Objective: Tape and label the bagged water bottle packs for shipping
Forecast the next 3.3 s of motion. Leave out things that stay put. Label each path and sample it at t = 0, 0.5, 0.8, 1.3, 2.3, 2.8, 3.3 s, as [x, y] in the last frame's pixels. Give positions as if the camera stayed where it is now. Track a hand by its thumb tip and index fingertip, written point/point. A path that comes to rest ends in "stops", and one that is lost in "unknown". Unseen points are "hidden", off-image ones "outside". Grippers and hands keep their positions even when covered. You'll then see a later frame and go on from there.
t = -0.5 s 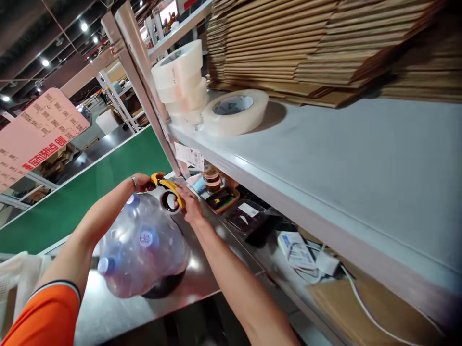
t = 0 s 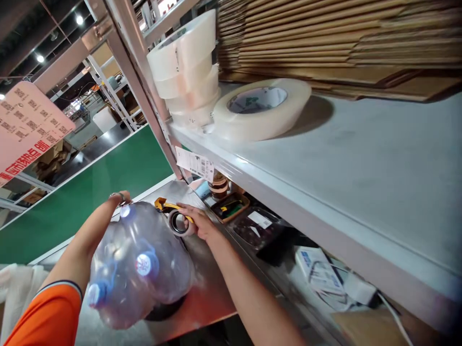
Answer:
bagged water bottle pack: [139, 261] [139, 262] [138, 261] [138, 248] [130, 257] [125, 262] [133, 251]
yellow tape dispenser with tape roll: [176, 218] [187, 228] [194, 234] outside outside outside outside

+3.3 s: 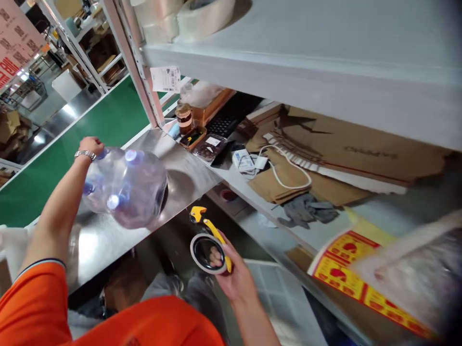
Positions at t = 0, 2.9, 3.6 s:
bagged water bottle pack: [126, 186] [127, 184] [104, 193]
yellow tape dispenser with tape roll: [209, 246] [172, 286] [119, 291]
left hand: [102, 145]/[100, 145] [88, 159]/[87, 164] [113, 197]/[106, 196]
right hand: [219, 243]/[213, 230] [182, 288]/[185, 270] [121, 286]/[126, 268]

